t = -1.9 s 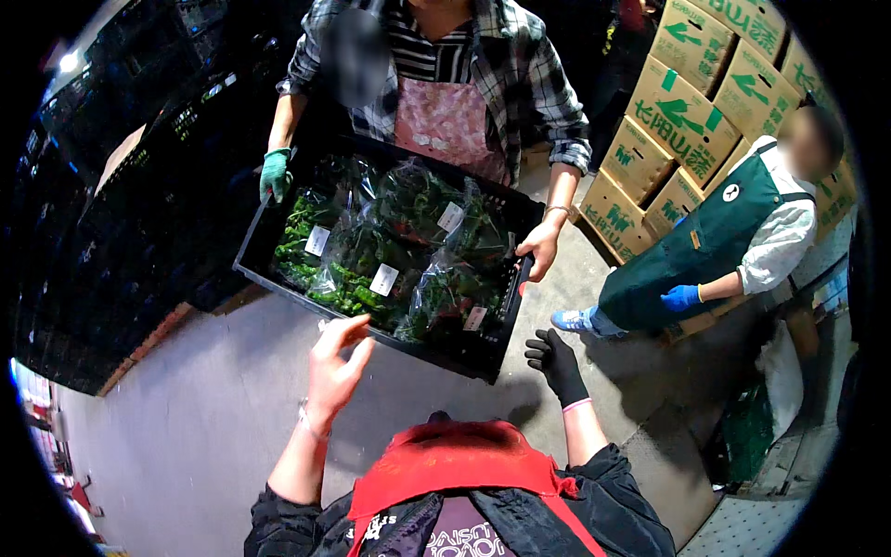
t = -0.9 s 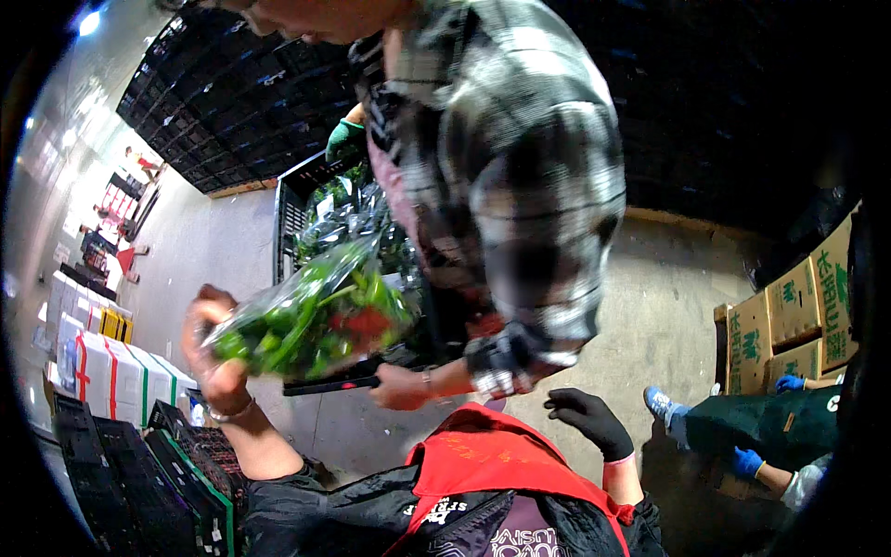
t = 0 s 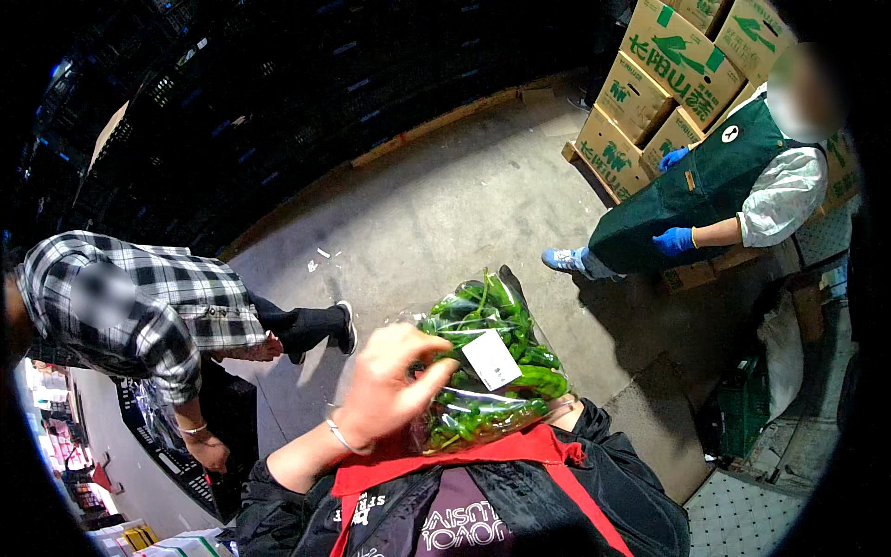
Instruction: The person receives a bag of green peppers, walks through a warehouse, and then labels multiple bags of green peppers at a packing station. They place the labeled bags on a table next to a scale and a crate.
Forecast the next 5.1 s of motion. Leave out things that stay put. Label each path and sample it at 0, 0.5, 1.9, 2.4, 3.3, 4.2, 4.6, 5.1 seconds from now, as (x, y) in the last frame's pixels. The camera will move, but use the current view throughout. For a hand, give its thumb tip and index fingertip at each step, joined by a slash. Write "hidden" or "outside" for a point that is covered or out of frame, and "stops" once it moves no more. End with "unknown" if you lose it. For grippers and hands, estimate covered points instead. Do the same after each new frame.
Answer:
clear bag of green peppers: (484, 365) (479, 411) (423, 465) (434, 454) (442, 444) (451, 451) (485, 432) (506, 421)
left hand: (441, 365)/(441, 349) (464, 398)/(454, 375) (430, 495)/(420, 485) (396, 451)/(394, 439) (411, 430)/(409, 426) (413, 443)/(409, 442) (466, 453)/(464, 442) (475, 417)/(471, 408)
right hand: (505, 332)/(469, 314) (511, 391)/(475, 365) (462, 411)/(435, 385) (485, 377)/(451, 383) (487, 363)/(470, 376) (499, 383)/(479, 395) (535, 372)/(513, 389) (541, 339)/(517, 352)

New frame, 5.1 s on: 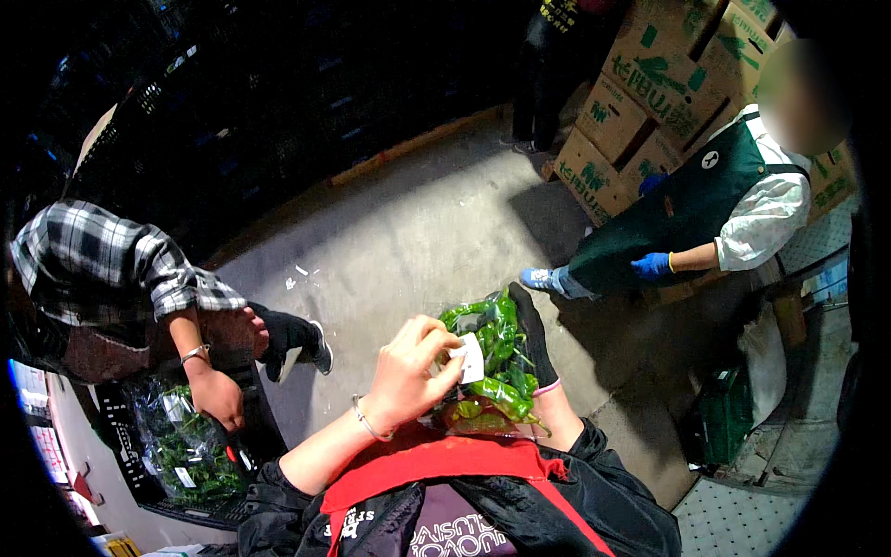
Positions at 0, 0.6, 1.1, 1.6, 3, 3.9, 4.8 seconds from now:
clear bag of green peppers: (487, 362) (504, 351) (516, 352) (515, 464) outside outside outside
left hand: (456, 356)/(452, 345) (468, 345)/(465, 315) (466, 338)/(468, 335) (513, 418)/(502, 423) outside outside outside
right hand: (518, 288)/(495, 302) (549, 261)/(524, 264) (560, 268)/(533, 267) (560, 442)/(535, 386) outside outside outside

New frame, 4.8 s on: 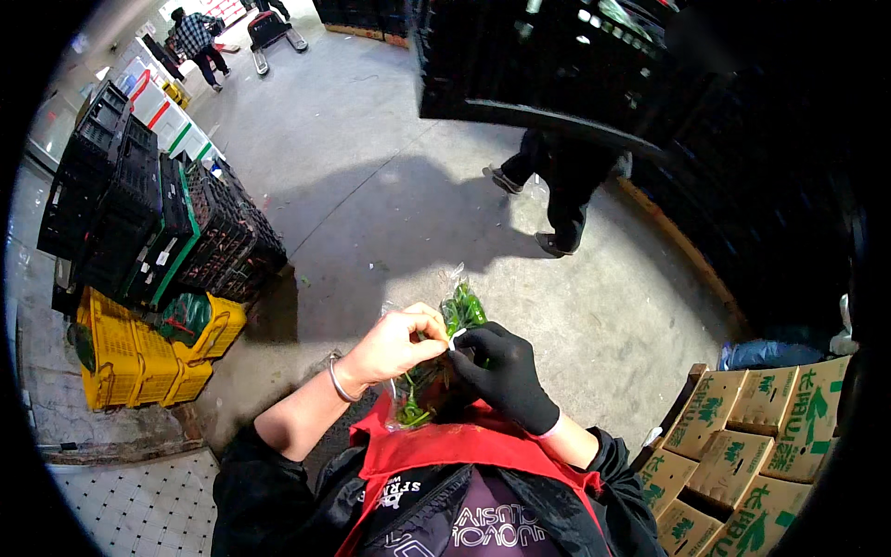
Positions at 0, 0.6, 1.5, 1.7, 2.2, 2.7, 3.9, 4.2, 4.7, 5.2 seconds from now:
clear bag of green peppers: (439, 355) (433, 360) (408, 347) (386, 324) (304, 189) (281, 129) (325, 36) (332, 24) (258, 31) (237, 48)
left hand: (443, 350)/(443, 349) (441, 352)/(439, 351) (415, 341)/(417, 339) (394, 317)/(394, 318) (305, 200)/(307, 199) (276, 110)/(277, 112) (300, 34)/(302, 34) (302, 28)/(302, 29) (253, 34)/(254, 34) (226, 45)/(227, 45)
right hand: (459, 354)/(463, 342) (448, 357)/(457, 349) (423, 345)/(431, 339) (404, 318)/(411, 314) (325, 178)/(326, 164) (295, 120)/(294, 124) outside outside (264, 49)/(263, 54) (238, 57)/(236, 65)

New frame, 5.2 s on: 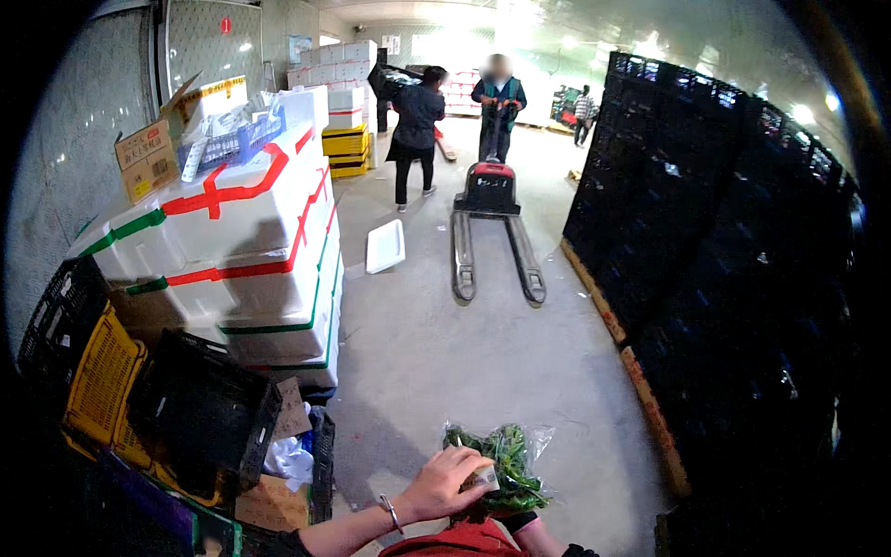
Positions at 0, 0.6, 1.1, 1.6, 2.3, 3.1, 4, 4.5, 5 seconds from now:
clear bag of green peppers: (498, 466) (459, 279) (424, 213) (404, 172) (391, 142) hidden (404, 119) (414, 113) (420, 108)
left hand: (487, 487)/(487, 464) (435, 273)/(431, 259) (400, 211)/(411, 217) (392, 170)/(401, 176) (390, 143)/(395, 149) (435, 130)/(438, 136) (398, 119)/(402, 123) (407, 115)/(411, 118) (415, 109)/(418, 113)
right hand: (482, 472)/(463, 462) (468, 292)/(449, 289) (430, 213)/(425, 215) (414, 170)/(411, 162) (521, 126)/(531, 124) (510, 142)/(514, 146) (410, 116)/(413, 116) (418, 109)/(420, 108) (424, 105)/(424, 104)

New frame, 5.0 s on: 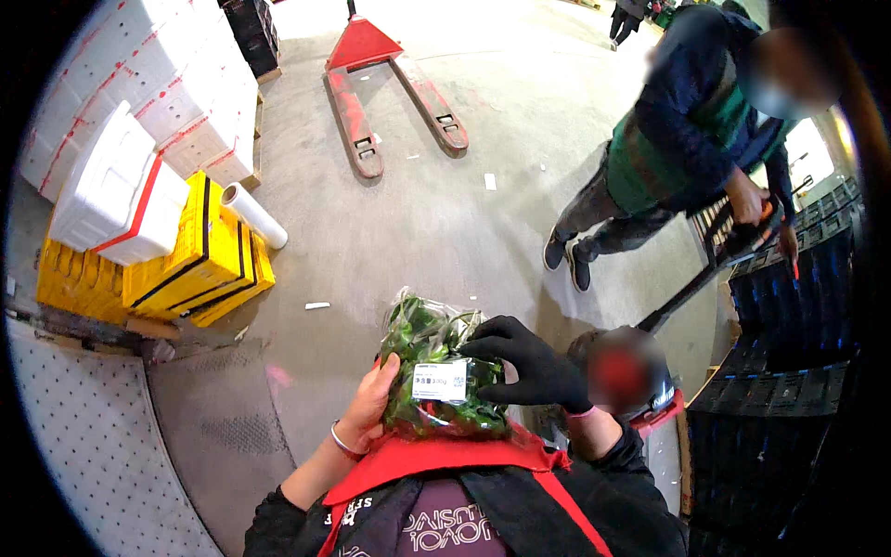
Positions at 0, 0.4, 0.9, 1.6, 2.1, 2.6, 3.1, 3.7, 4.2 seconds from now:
clear bag of green peppers: (443, 369) (423, 229) (450, 93) (470, 0) outside outside outside outside outside
left hand: (398, 357)/(423, 356) (397, 216)/(412, 234) (419, 96)/(432, 108) outside outside outside outside outside outside
right hand: (481, 393)/(468, 350) (448, 226)/(446, 219) (464, 73)/(464, 74) (478, 2)/(478, 5) outside outside outside outside outside

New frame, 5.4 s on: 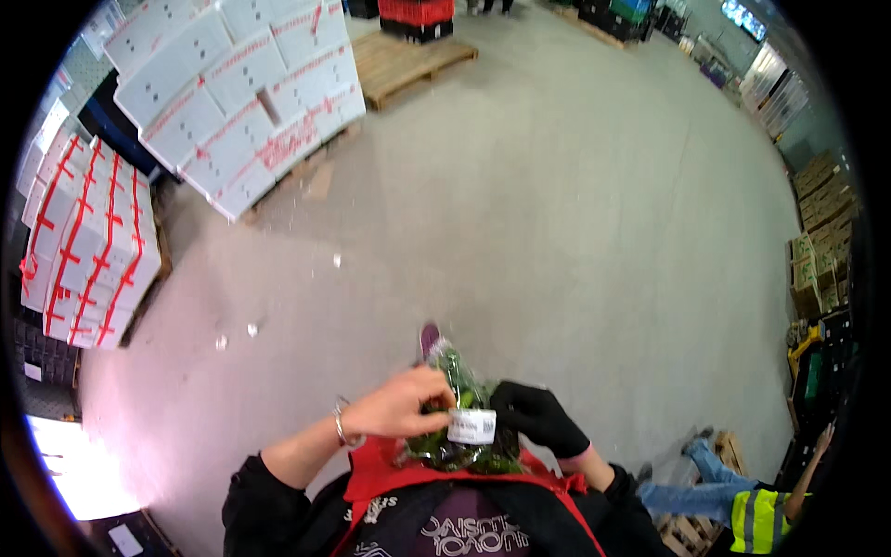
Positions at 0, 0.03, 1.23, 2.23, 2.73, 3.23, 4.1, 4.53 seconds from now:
clear bag of green peppers: (462, 418) (463, 397) (453, 38) outside outside outside outside outside
left hand: (446, 420)/(447, 408) (447, 397)/(448, 386) (442, 36)/(442, 39) outside outside outside outside outside
right hand: (496, 415)/(498, 414) (496, 393)/(498, 393) (464, 34)/(464, 37) outside outside outside outside outside

